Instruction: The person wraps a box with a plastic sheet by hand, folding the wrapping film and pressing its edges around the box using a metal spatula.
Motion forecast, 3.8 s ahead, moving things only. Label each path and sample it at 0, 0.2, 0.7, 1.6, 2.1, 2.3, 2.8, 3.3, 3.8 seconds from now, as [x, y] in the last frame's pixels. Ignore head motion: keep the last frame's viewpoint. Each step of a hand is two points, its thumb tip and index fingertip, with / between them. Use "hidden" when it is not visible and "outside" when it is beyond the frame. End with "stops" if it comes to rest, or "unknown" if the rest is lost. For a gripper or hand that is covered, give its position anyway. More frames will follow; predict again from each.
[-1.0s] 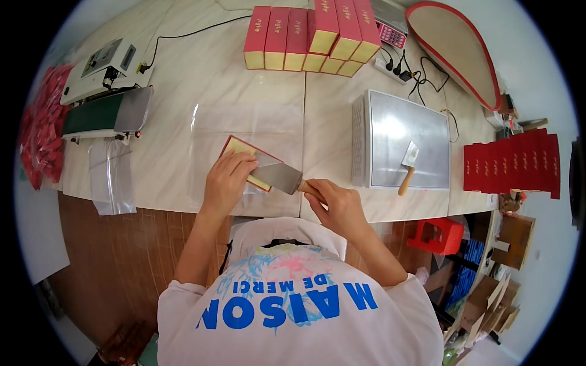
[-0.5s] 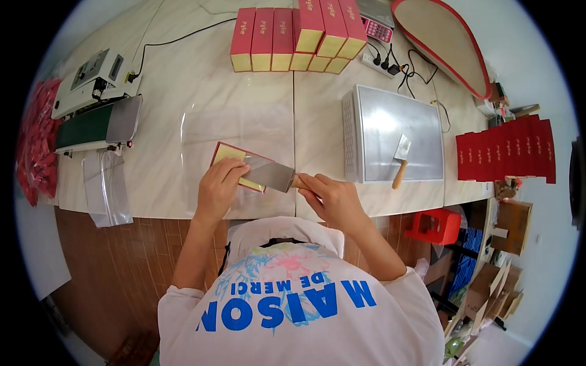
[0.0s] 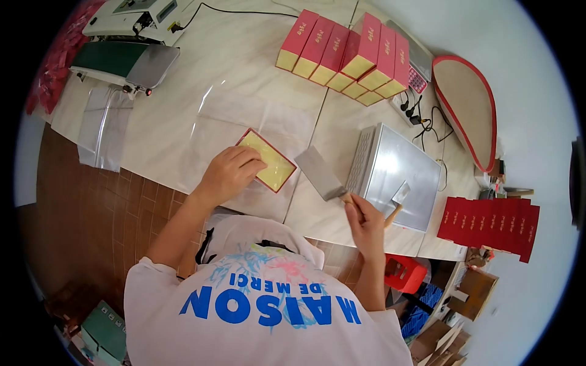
wide metal spatula with wooden handle: [330, 182] [307, 173] [278, 176] [278, 180] [311, 208] [274, 199] [274, 169] [286, 181] [306, 204]
left hand: [256, 170]/[261, 166] [246, 168]/[254, 166] [234, 169]/[251, 149] [266, 170]/[264, 165] [269, 165]/[264, 160] [268, 165]/[267, 155] [218, 125]/[254, 125] [215, 132]/[252, 125] [218, 128]/[253, 124]
right hand: [346, 205]/[349, 195] [323, 195]/[326, 183] [297, 200]/[297, 185] [296, 199]/[296, 185] [333, 224]/[332, 211] [298, 217]/[296, 203] [294, 189]/[295, 172] [305, 203]/[308, 185] [326, 224]/[327, 208]

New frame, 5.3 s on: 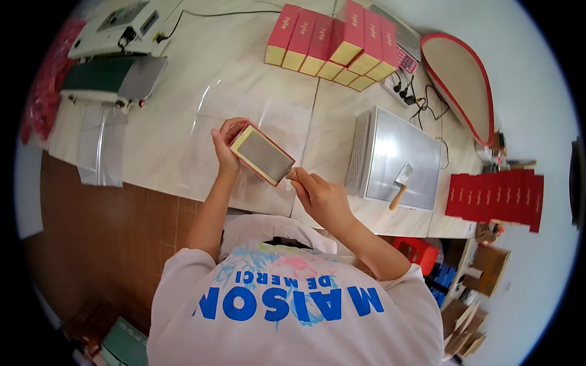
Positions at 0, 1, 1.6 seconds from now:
red and gold box wrapped in clear film: [262, 155] [276, 147] [284, 48]
wide metal spatula with wooden handle: [277, 166] [390, 168] [390, 168]
left hand: [210, 129]/[243, 121] [271, 156]/[260, 123] [263, 119]/[266, 122]
right hand: [294, 184]/[296, 173] [354, 170]/[370, 162] [290, 69]/[316, 54]

